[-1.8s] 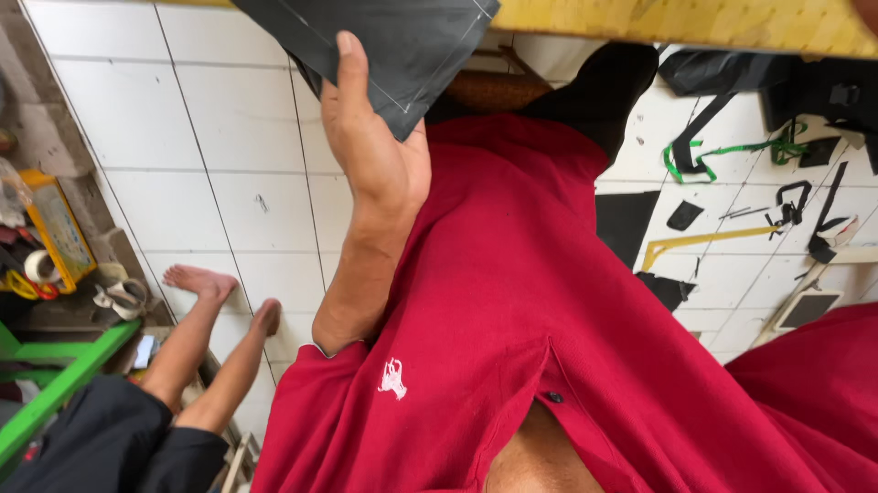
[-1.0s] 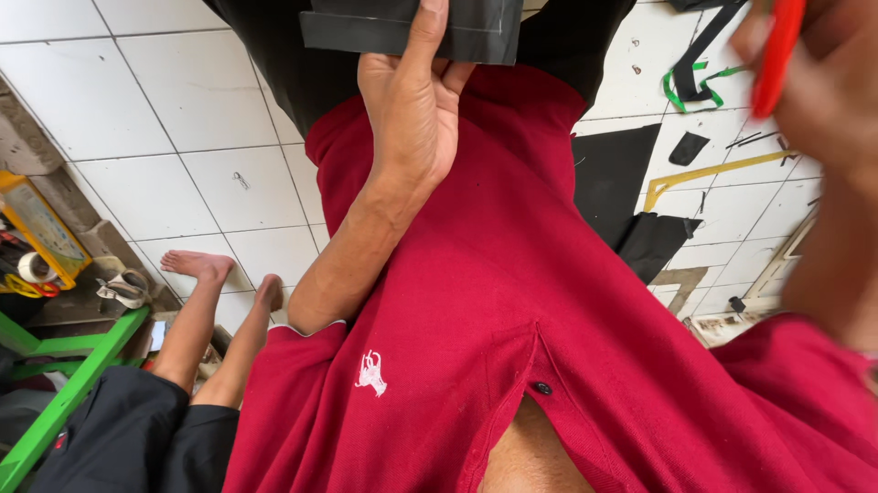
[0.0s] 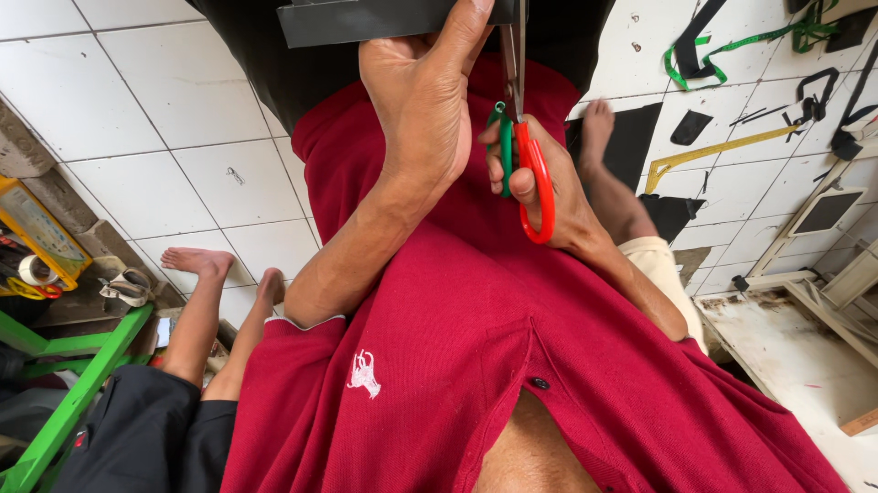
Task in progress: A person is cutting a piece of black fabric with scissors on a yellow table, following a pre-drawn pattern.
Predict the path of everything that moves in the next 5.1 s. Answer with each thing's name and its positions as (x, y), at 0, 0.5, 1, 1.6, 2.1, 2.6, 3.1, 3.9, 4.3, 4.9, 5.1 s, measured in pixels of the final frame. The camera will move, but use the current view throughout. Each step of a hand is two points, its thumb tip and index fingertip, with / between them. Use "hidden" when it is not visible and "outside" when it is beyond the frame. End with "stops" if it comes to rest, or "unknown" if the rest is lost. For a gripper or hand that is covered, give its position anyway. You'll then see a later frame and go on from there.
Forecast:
black fabric piece with chalk outline: (391, 14) (395, 8) outside (408, 4) outside outside outside outside outside outside outside
scissors with red and green handles: (520, 126) (519, 121) (524, 118) (525, 121) (523, 122) (523, 116) (521, 105) (521, 93) (531, 57) (540, 40) (537, 35)
left hand: outside outside/(473, 1) outside outside outside outside outside outside outside outside outside
right hand: (524, 178)/(484, 146) (520, 172)/(483, 142) (524, 165)/(488, 142) (523, 160)/(490, 144) (517, 159)/(490, 150) (519, 151)/(489, 141) (513, 140)/(491, 138) (511, 127)/(488, 131) (526, 92)/(489, 100) (535, 78)/(498, 93) (531, 70)/(495, 85)

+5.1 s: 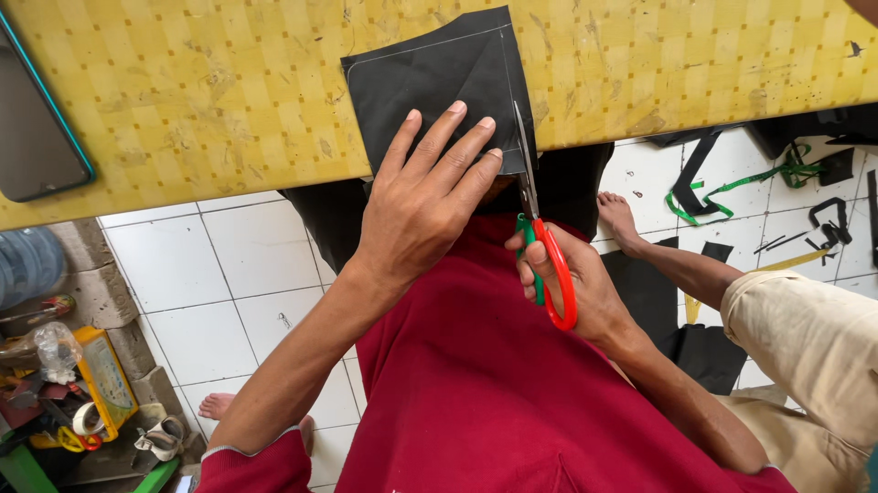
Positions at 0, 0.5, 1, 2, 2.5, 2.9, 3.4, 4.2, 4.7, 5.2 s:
scissors with red and green handles: (535, 219) (536, 221) (533, 216) (531, 200) (531, 190) (529, 191) (528, 180) (529, 172) stops
right hand: (533, 243)/(509, 251) (530, 243)/(510, 254) (526, 240)/(508, 251) (525, 224)/(507, 237) (524, 214)/(505, 226) (519, 216)/(505, 228) (520, 205)/(502, 216) (518, 192)/(502, 212) (517, 193)/(504, 216) (517, 187)/(499, 207)

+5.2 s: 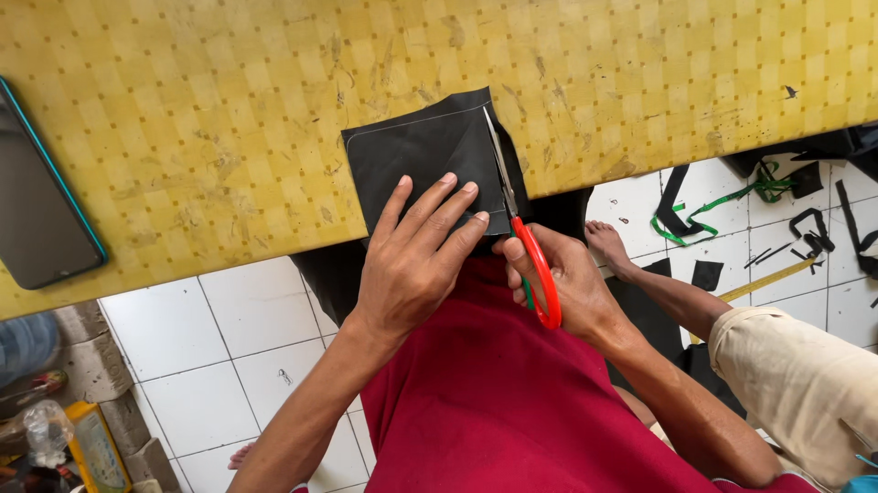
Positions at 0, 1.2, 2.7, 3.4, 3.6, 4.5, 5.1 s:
black fabric piece with chalk outline: (429, 166) (424, 167) (423, 178) (390, 115) (389, 114) (385, 137) (401, 136)
scissors with red and green handles: (516, 219) (517, 211) (513, 208) (624, 199) (678, 169) (520, 268) (535, 266)
narrow black fabric strip: hidden hidden (513, 168) (609, 150) (628, 136) (625, 143) (625, 143)
left hand: (471, 223)/(480, 221) (468, 224)/(480, 219) (469, 242)/(486, 231) (338, 150)/(348, 165) (326, 166)/(351, 169) (439, 216)/(432, 184) (464, 188)/(464, 193)
right hand: (507, 240)/(493, 258) (507, 232)/(495, 252) (505, 225)/(504, 261) (599, 222)/(596, 222) (656, 195)/(639, 193) (525, 291)/(505, 303) (542, 287)/(516, 299)

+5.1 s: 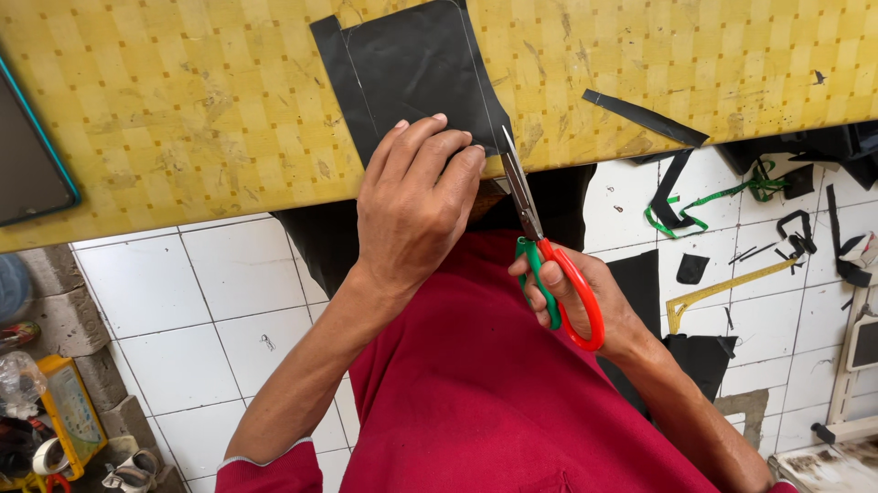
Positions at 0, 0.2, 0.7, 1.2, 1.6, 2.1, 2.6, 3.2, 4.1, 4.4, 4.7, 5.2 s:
scissors with red and green handles: (538, 240) (538, 249) (533, 241) (532, 243) (531, 243) (528, 245) (522, 237) (519, 227) (515, 220) (512, 212) (512, 212) (509, 204)
right hand: (544, 261)/(514, 274) (541, 275)/(511, 281) (540, 265)/(505, 274) (535, 265)/(507, 275) (532, 265)/(506, 279) (526, 267)/(508, 282) (519, 257)/(499, 273) (514, 247)/(496, 265) (507, 243)/(491, 258) (503, 233)/(489, 249) (501, 233)/(488, 251) (498, 225)/(486, 243)

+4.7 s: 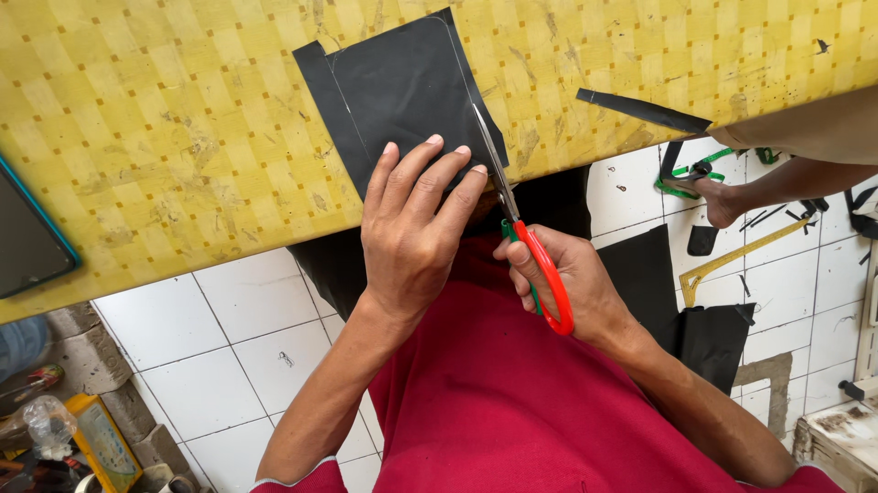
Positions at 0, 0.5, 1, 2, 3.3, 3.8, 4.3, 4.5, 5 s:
black fabric piece with chalk outline: (403, 105) (403, 107) (403, 108) (411, 138) (407, 152) stops
left hand: (465, 181)/(478, 173) (465, 181)/(478, 174) (465, 184)/(477, 173) (464, 193)/(468, 169) (478, 203)/(483, 199) stops

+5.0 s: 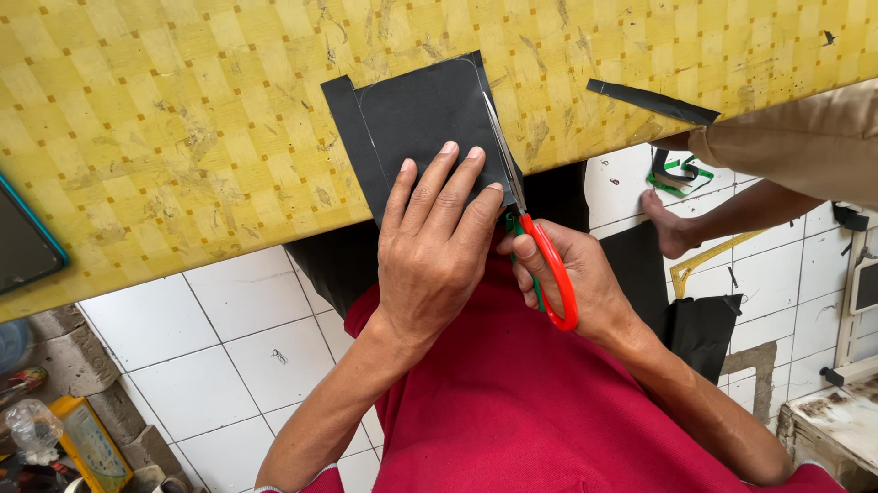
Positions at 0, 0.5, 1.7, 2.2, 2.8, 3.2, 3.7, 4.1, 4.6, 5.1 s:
black fabric piece with chalk outline: (418, 142) (419, 147) (424, 157) (424, 157) (423, 162) (422, 164) (425, 167) (426, 170) (429, 171) (429, 177)
scissors with red and green handles: (523, 214) (521, 211) (519, 203) (520, 205) (525, 199) (533, 198) (545, 201) (555, 196) (569, 191) (580, 184)
left hand: (489, 198)/(494, 194) (489, 206)/(495, 201) (489, 215)/(495, 207) (487, 217)/(494, 210) (487, 220)/(492, 214) (488, 221)/(491, 218) (488, 225)/(490, 223) (482, 230)/(484, 231) (483, 233)/(485, 234) (478, 240)/(480, 242)
right hand: (516, 239)/(502, 256) (514, 235)/(499, 253) (511, 228)/(509, 257) (515, 229)/(502, 250) (519, 225)/(505, 244) (534, 217)/(513, 240) (548, 221)/(527, 244) (558, 216)/(540, 238) (574, 212)/(559, 236) (584, 207)/(570, 231)

